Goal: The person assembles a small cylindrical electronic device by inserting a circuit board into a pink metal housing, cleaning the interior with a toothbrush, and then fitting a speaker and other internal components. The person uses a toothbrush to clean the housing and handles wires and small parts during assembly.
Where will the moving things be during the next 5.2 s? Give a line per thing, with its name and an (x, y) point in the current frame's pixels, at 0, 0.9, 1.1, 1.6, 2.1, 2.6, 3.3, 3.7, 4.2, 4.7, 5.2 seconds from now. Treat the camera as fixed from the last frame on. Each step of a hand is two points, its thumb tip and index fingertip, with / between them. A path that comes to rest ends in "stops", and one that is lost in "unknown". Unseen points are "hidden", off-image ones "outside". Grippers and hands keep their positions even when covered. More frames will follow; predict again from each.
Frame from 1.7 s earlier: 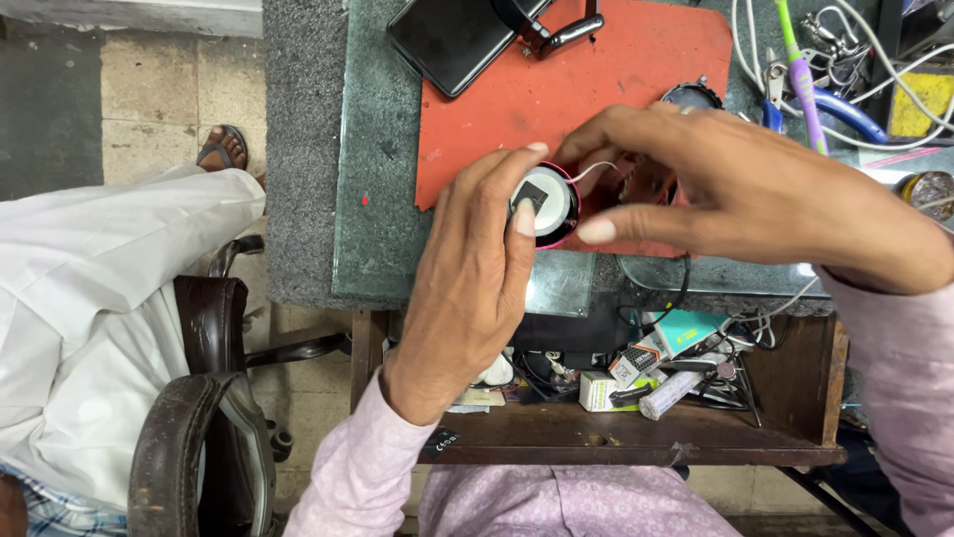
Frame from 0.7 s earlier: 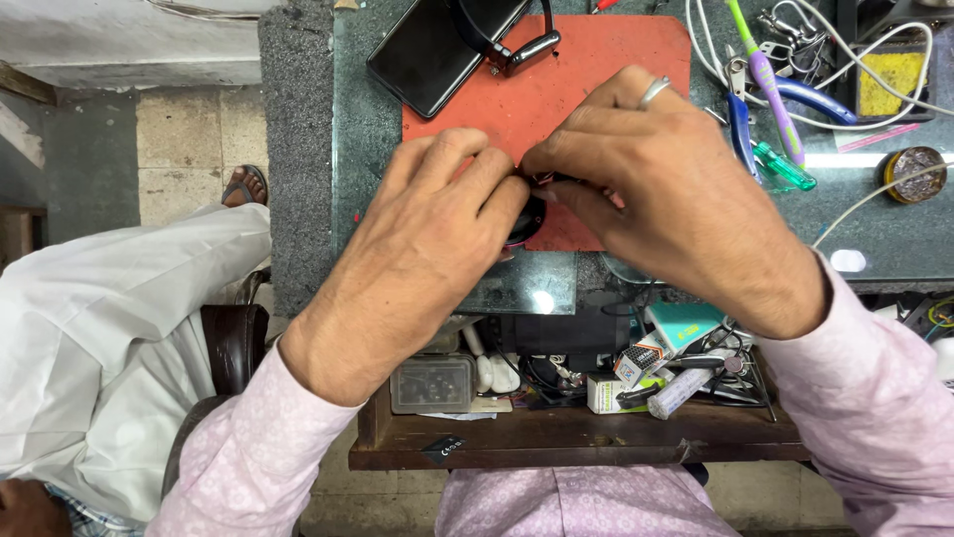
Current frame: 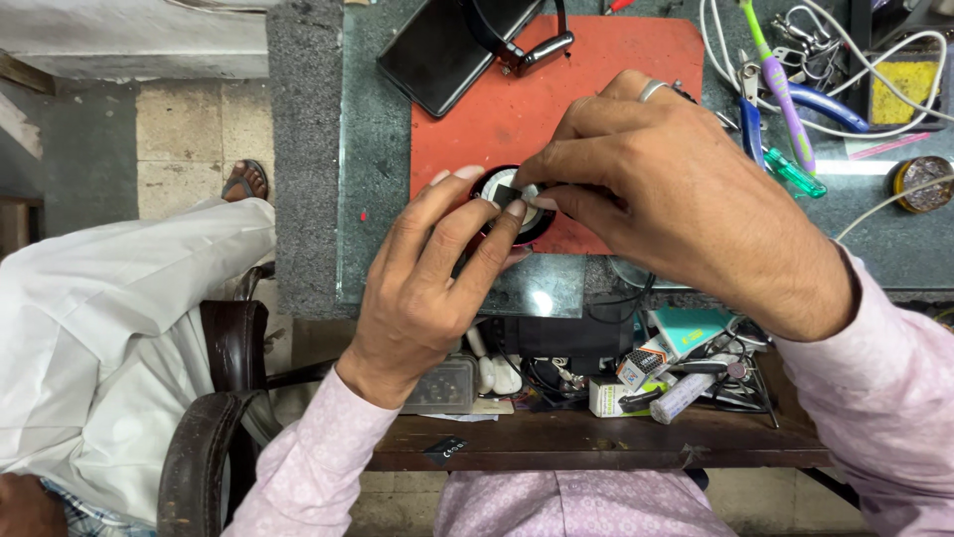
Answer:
pink cylindrical metal housing: (514, 206) (509, 209) (519, 222) (531, 250) (544, 240) (545, 244) (542, 247) (545, 250) (553, 244) (549, 241) (548, 237)
small round silver speaker: (511, 200) (505, 213) (514, 228) (527, 252) (532, 233) (533, 234) (531, 242) (535, 244) (544, 236) stops
left hand: (514, 247)/(517, 207) (542, 263)/(464, 182) (547, 257)/(490, 185) (569, 270)/(505, 203) (577, 264)/(508, 198) (578, 262)/(512, 202) (580, 265)/(513, 203) (575, 263)/(517, 205) (577, 266)/(520, 202) (570, 269)/(521, 201) (568, 269)/(552, 236)
right hand: (553, 209)/(537, 180) (541, 202)/(538, 142) (575, 209)/(561, 159) (573, 228)/(565, 203) (585, 265)/(541, 213) (591, 264)/(549, 216) (589, 267)/(570, 229) (596, 267)/(541, 226) (612, 283)/(562, 234) (554, 286)/(555, 246) (639, 277)/(645, 258)

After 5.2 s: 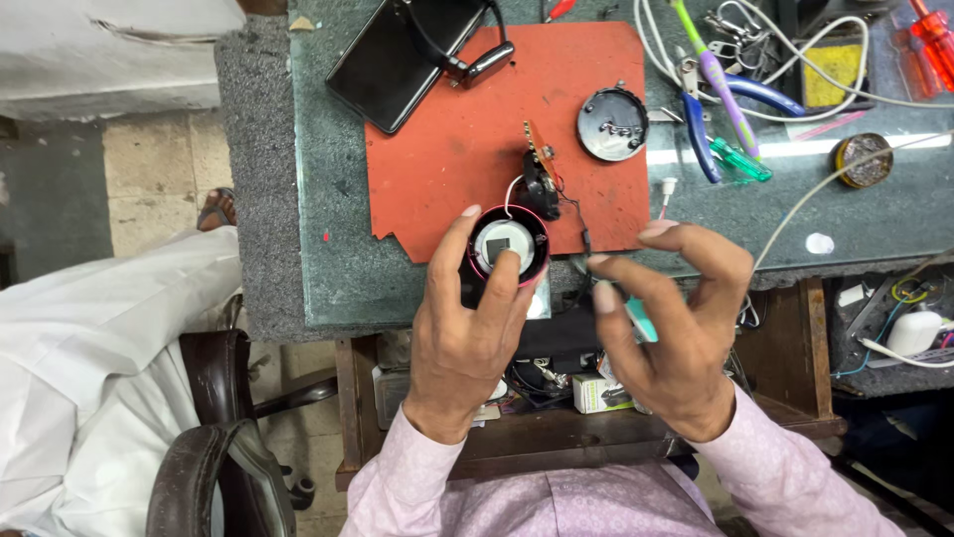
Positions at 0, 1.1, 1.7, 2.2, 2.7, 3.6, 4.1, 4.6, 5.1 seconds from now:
pink cylindrical metal housing: (508, 246) (476, 220) (472, 209) (477, 212) (465, 209) (470, 206) (472, 210) stops
small round silver speaker: (504, 246) (478, 222) (474, 213) (479, 216) (465, 210) (470, 209) stops
round orange and green circuit board: (540, 157) (540, 157) (540, 157) (540, 157) (515, 148) (427, 138) (465, 129) (495, 128) (507, 131)
black round holder with teal battery: (537, 191) (537, 191) (537, 191) (537, 191) (540, 168) (461, 120) (491, 145) (513, 161) (520, 183)
left hand: (533, 275)/(510, 245) (473, 269)/(471, 233) (482, 259)/(460, 217) (482, 261)/(463, 217) (484, 256)/(458, 214) (496, 250)/(405, 164) (497, 254)/(415, 171) (506, 261)/(419, 151) (497, 258)/(440, 158)
right hand: (601, 278)/(603, 258) (614, 283)/(633, 253) (620, 285)/(641, 255) (543, 258)/(593, 124) (579, 200)/(565, 157) (493, 121)/(449, 83) (548, 153)/(501, 124) (586, 181)/(558, 165) (571, 204)/(554, 195)

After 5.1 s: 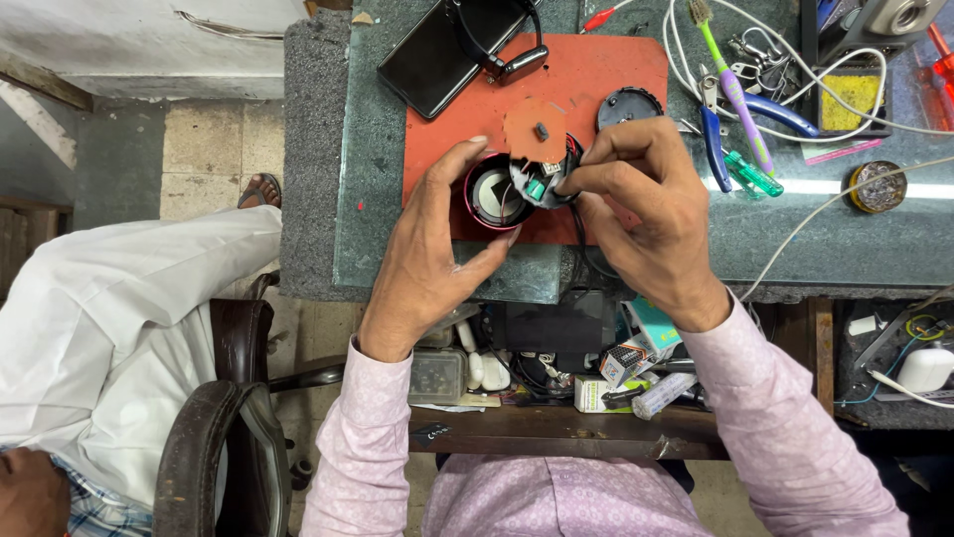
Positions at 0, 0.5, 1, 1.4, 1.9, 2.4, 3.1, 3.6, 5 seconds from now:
pink cylindrical metal housing: (498, 194) (493, 195) (512, 218) (515, 220) (516, 221) (524, 228) (514, 217) (505, 214) (522, 218)
small round silver speaker: (496, 195) (491, 195) (506, 220) (508, 221) (508, 226) (520, 230) hidden hidden hidden
round orange and green circuit board: (535, 131) (554, 142) (565, 174) (581, 189) (583, 175) (599, 195) (581, 223) (557, 211) (524, 242)
black round holder with teal battery: (543, 179) (541, 175) (546, 184) (544, 210) (544, 200) (566, 199) (536, 205) (512, 201) (526, 207)
left hand: (516, 239)/(474, 140) (500, 246)/(478, 139) (542, 257)/(489, 168) (542, 261)/(494, 185) (550, 265)/(520, 167) (569, 247)/(546, 163) (535, 254)/(526, 162) (545, 250)/(510, 154) (534, 257)/(509, 193)
right hand: (586, 194)/(570, 180) (560, 211)/(558, 188) (563, 214)/(568, 202) (555, 260)/(540, 248) (560, 253)/(551, 242) (586, 251)/(560, 238) (570, 262)/(568, 189) (598, 215)/(555, 169) (552, 267)/(554, 176)

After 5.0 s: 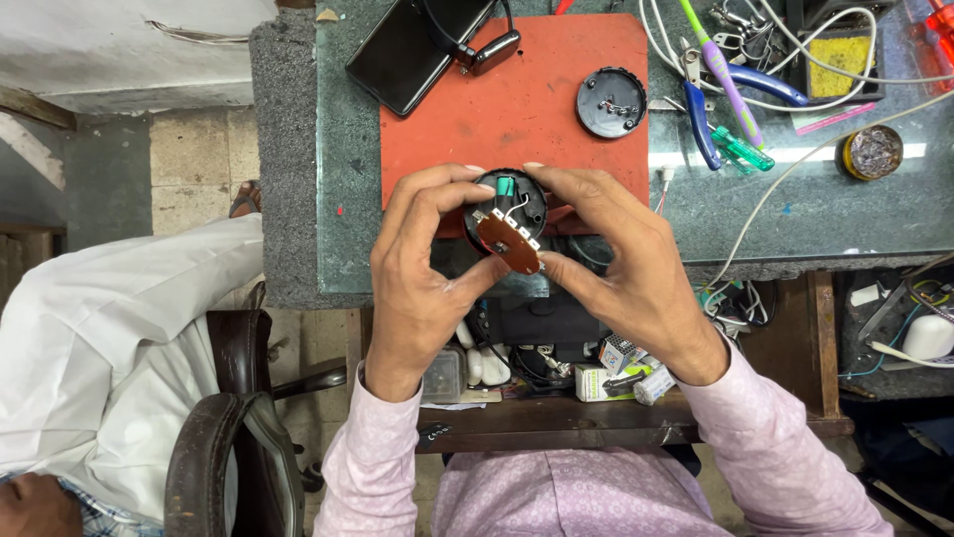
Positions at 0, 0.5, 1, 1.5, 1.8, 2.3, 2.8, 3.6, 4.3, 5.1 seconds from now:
pink cylindrical metal housing: (504, 216) (506, 223) (498, 222) (506, 223) (522, 228) (532, 234) (531, 239) (515, 223) (530, 171) (538, 172)
round orange and green circuit board: (507, 242) (518, 253) (512, 248) (542, 257) (612, 240) (615, 241) (600, 253) (522, 270) (489, 200) (481, 140)
black round holder with teal battery: (507, 206) (506, 215) (497, 215) (509, 214) (549, 214) (555, 218) (549, 221) (513, 215) (530, 160) (538, 160)
left hand: (520, 256)/(488, 192) (534, 263)/(479, 176) (535, 271)/(457, 177) (532, 290)/(473, 173) (546, 268)/(517, 158) (534, 257)/(533, 168) (533, 262)/(533, 169) (587, 294)/(474, 180) (512, 205)/(484, 140) (464, 148)/(458, 108)
right hand: (539, 265)/(534, 171) (544, 258)/(519, 168) (524, 284)/(513, 167) (511, 271)/(511, 166) (551, 271)/(566, 161) (559, 279)/(571, 173) (542, 278)/(558, 167) (545, 261)/(551, 184) (556, 247)/(581, 162) (563, 215)/(591, 143)

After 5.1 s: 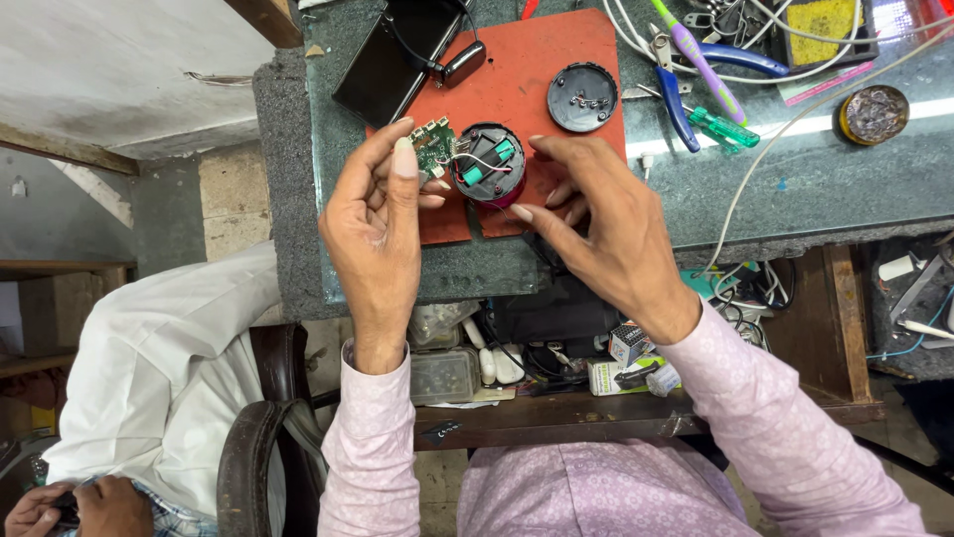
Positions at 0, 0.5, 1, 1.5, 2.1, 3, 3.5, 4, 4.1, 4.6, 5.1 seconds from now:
pink cylindrical metal housing: (490, 173) (492, 168) (491, 171) (486, 174) (476, 162) (475, 162) (475, 162) (475, 162) (475, 162) (517, 141) (472, 171)
round orange and green circuit board: (431, 149) (446, 150) (458, 189) (452, 204) (424, 159) (414, 145) (419, 137) (434, 119) (435, 124) (490, 114) (442, 136)
black round holder with teal battery: (489, 161) (490, 160) (488, 158) (483, 163) (473, 152) (472, 151) (472, 151) (472, 151) (472, 151) (517, 131) (464, 165)
thin black wrist strap: hidden hidden hidden hidden (525, 250) (525, 250) (530, 228) (489, 43) (479, 50) (521, 7) (521, 7)
left hand: (412, 159)/(408, 122) (430, 168)/(427, 137) (488, 222)/(444, 161) (524, 206)/(410, 137) (486, 204)/(381, 96) (395, 166)/(395, 137) (399, 163)/(391, 139) (430, 151)/(407, 122) (434, 157)/(404, 126) (217, 299)/(133, 251) (383, 306)/(370, 278)
right hand: (522, 212)/(537, 140) (520, 206)/(534, 153) (522, 205)/(534, 157) (551, 182)/(536, 156) (535, 199)/(538, 148) (532, 200)/(537, 154) (528, 223)/(522, 203) (532, 17)/(528, 4) (517, 72)/(508, 45) (493, 226)/(498, 55) (430, 229)/(438, 102)

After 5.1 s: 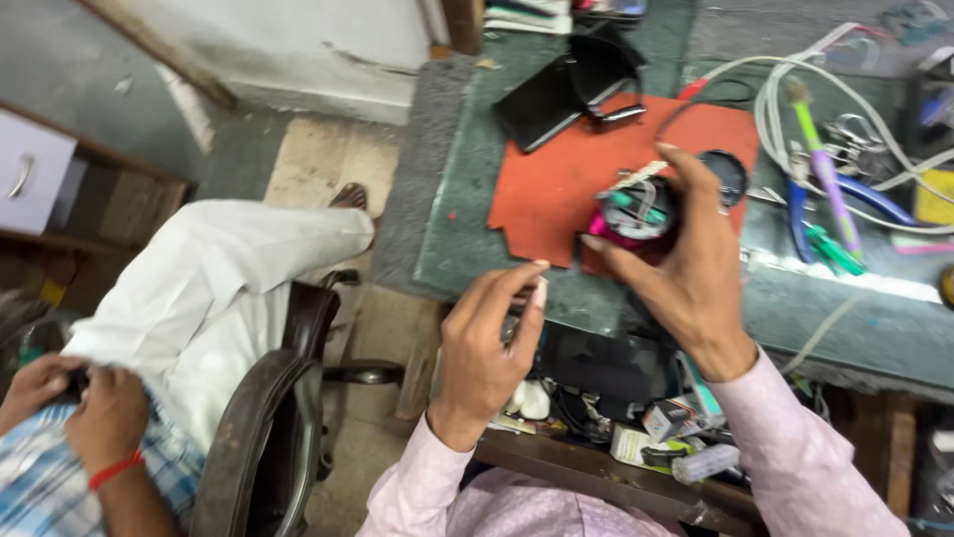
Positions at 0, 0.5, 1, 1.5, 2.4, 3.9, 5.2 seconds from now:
pink cylindrical metal housing: (632, 216) (652, 218) stops
round orange and green circuit board: (638, 176) (653, 189) stops
black round holder with teal battery: (638, 207) (663, 210) stops
small translucent plastic case: (705, 462) (705, 462) (705, 462) (716, 476) (715, 474) (720, 489) (688, 478)
left hand: (533, 289)/(535, 261) (366, 260)/(330, 214) (543, 351)/(545, 345) (576, 454)/(571, 435) (564, 422)/(559, 408) (580, 505)/(566, 452) (389, 318)/(388, 214)
right hand: (590, 245)/(663, 148) (617, 272)/(721, 168) (724, 375)/(744, 363) (737, 474)/(746, 460) (741, 458)/(742, 437) (732, 510)/(722, 485) (709, 490)/(706, 474)

